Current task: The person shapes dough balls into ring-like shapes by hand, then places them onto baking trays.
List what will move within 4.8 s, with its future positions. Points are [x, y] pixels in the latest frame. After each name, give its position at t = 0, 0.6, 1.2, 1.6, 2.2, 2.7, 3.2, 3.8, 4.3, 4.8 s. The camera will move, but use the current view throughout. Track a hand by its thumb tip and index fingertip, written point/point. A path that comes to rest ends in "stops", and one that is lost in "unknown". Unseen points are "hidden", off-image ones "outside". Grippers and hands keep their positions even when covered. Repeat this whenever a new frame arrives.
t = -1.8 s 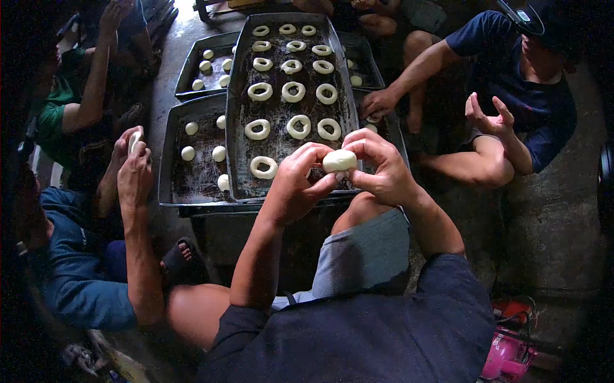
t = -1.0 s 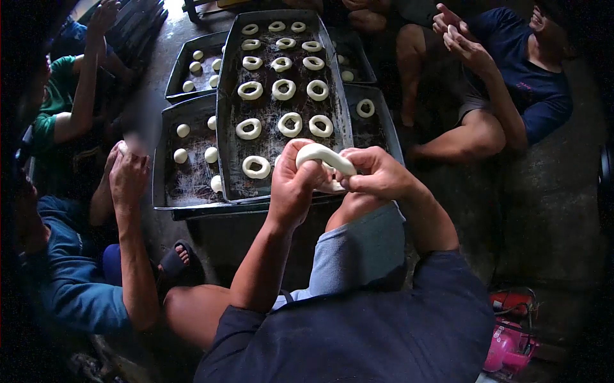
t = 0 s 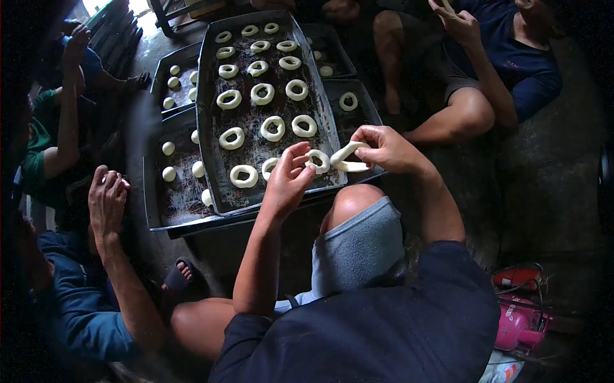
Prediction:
white dough piece: [350, 157] [359, 163] [358, 177] stops
white dough piece: hidden hidden hidden [356, 135] [330, 230] [323, 306] [319, 311] [310, 308] [323, 297] [335, 245]
left hand: [314, 167]/[308, 146] [298, 161]/[291, 147] [287, 163]/[280, 149] [295, 162]/[287, 144] [327, 235]/[323, 207] [320, 292]/[317, 284] [321, 304]/[316, 293] [310, 291]/[310, 282] [315, 282]/[314, 277] [307, 263]/[299, 243]
right hand: [357, 153]/[353, 149] [365, 145]/[365, 135] [326, 134]/[322, 127] [357, 136]/[358, 129] [340, 234]/[328, 211] [330, 305]/[330, 298] [328, 304]/[329, 275] [323, 310]/[315, 300] [336, 296]/[330, 287] [334, 243]/[332, 237]

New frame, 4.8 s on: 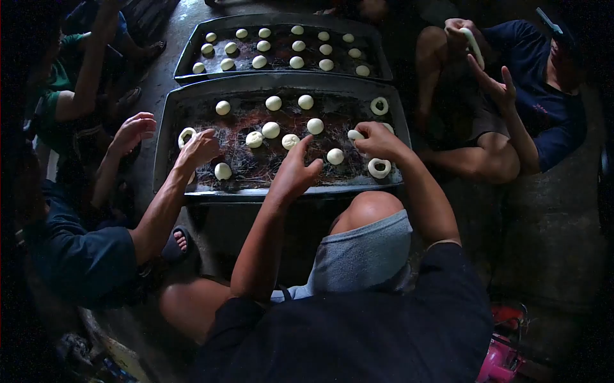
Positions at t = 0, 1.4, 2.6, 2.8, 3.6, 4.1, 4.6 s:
white dough piece: [357, 136] hidden [349, 124] stops
white dough piece: [335, 156] [317, 136] [311, 145] [330, 135] [349, 164] stops
left hand: [319, 161]/[310, 137] [316, 152]/[309, 125] [309, 137]/[307, 122] [316, 141]/[318, 133] [294, 144]/[287, 131] [260, 135]/[253, 126] [290, 136]/[288, 123]
right hand: [355, 141]/[352, 138] [323, 149]/[317, 135] [333, 160]/[321, 151] [350, 134]/[338, 125] [357, 162]/[354, 161] [302, 149]/[295, 136] [303, 137]/[292, 128]

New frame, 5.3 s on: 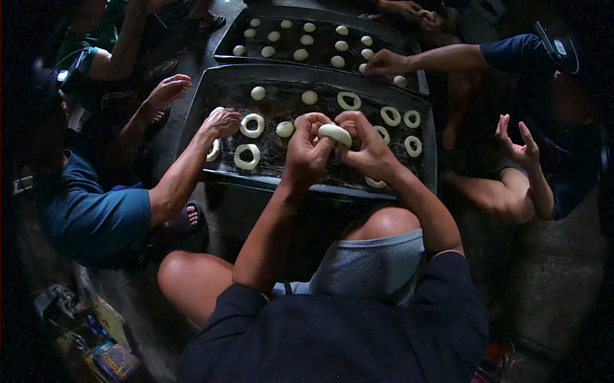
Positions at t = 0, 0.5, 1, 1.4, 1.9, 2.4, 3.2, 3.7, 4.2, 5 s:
white dough piece: [335, 135] [339, 142] [338, 157] [344, 165] [341, 172] stops
white dough piece: [348, 128] [348, 128] [348, 128] [348, 128] [348, 128] [329, 136] [335, 140] [341, 141] [332, 149] [342, 140]
left hand: [331, 134]/[329, 123] [332, 138]/[333, 127] [329, 137]/[326, 142] [335, 156]/[335, 157] [320, 158]/[308, 140] [316, 146]/[305, 134] [333, 149]/[330, 136] [334, 147]/[332, 127] [325, 135]/[325, 117] [333, 146]/[334, 145]
right hand: [341, 154]/[337, 123] [354, 147]/[354, 107] [355, 161]/[344, 155] [363, 166]/[357, 159] [357, 166]/[355, 160] [333, 137]/[337, 129] [340, 152]/[339, 142] [349, 149]/[357, 104] [347, 159]/[338, 148] [352, 146]/[346, 133]

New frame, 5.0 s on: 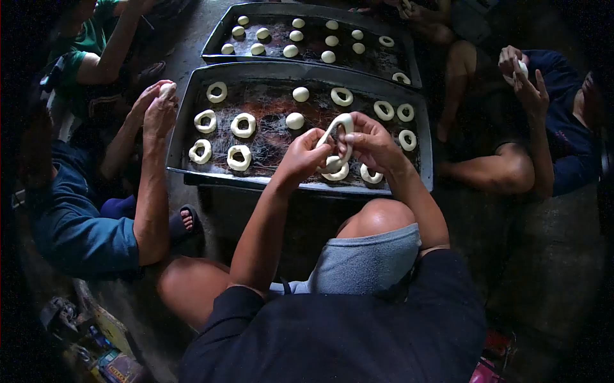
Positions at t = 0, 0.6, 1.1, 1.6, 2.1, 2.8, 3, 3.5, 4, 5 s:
white dough piece: [337, 139] [343, 126] hidden hidden hidden [343, 131] stops
white dough piece: [295, 121] [295, 121] [295, 121] [301, 128] [315, 134] [311, 135] [326, 146] [323, 135] [329, 131] [294, 119]
left hand: [328, 144]/[328, 143] [309, 141]/[298, 125] [268, 129]/[261, 119] [296, 133]/[294, 119] [313, 147]/[308, 126] [312, 136]/[307, 118] [314, 137]/[312, 119] [316, 128]/[318, 123] [319, 138]/[320, 138] [254, 139]/[250, 132]
right hand: [348, 144]/[341, 131] [346, 123]/[343, 119] [310, 117]/[310, 112] [309, 131]/[303, 119] [322, 146]/[318, 132] [331, 144]/[329, 107] [338, 148]/[331, 132] [339, 140]/[329, 125] [346, 118]/[335, 112] [308, 114]/[305, 110]

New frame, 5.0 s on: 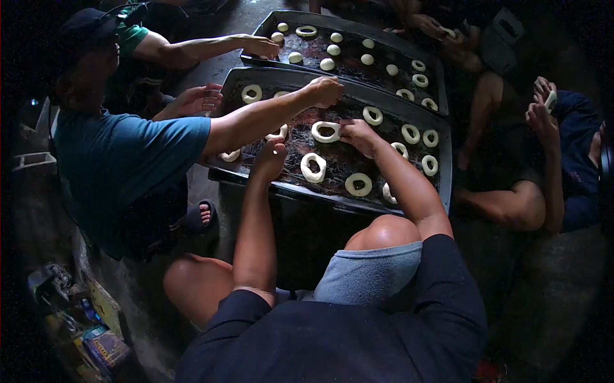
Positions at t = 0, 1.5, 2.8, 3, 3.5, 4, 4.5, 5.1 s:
white dough piece: [327, 64] [327, 64] [327, 64] [327, 64] [327, 64] [327, 64] [408, 169] [432, 188]
dark metal baking tray: [349, 59] [349, 59] [349, 59] [433, 131] [413, 132] [405, 144] [398, 134] [398, 134]
left hand: [284, 145]/[280, 139] [379, 191]/[393, 179] [427, 235]/[436, 229] [429, 233]/[437, 225] [427, 227]/[435, 219] [443, 208]/[452, 197] [405, 182]/[403, 166] [425, 189]/[423, 174]
right hand: [338, 129]/[336, 124] [411, 185]/[410, 173] [437, 181]/[440, 173] [418, 159]/[420, 145] [414, 166]/[415, 155] [417, 173]/[411, 162] [404, 170]/[404, 162] [432, 191]/[431, 182]

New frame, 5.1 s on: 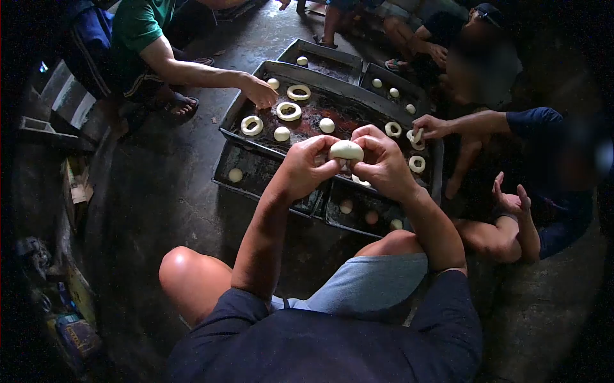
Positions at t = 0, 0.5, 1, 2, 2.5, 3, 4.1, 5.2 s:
white dough piece: [346, 150] [355, 144] [351, 160] [352, 145] [327, 152] stops
white dough piece: [327, 125] [327, 125] [327, 125] [327, 125] [327, 125] [315, 141] [372, 151] [354, 144]
left hand: [340, 162]/[342, 144] [345, 145]/[344, 135] [340, 149]/[333, 119] [303, 144]/[295, 125] [271, 136]/[262, 123] [308, 146]/[300, 137] [364, 153]/[365, 143] [331, 165]/[324, 151]
right hand: [351, 166]/[350, 154] [355, 159]/[357, 141] [360, 171]/[353, 148] [354, 149]/[351, 143] [340, 139]/[341, 137] [324, 140]/[324, 131] [382, 162]/[395, 119] [355, 149]/[355, 146]

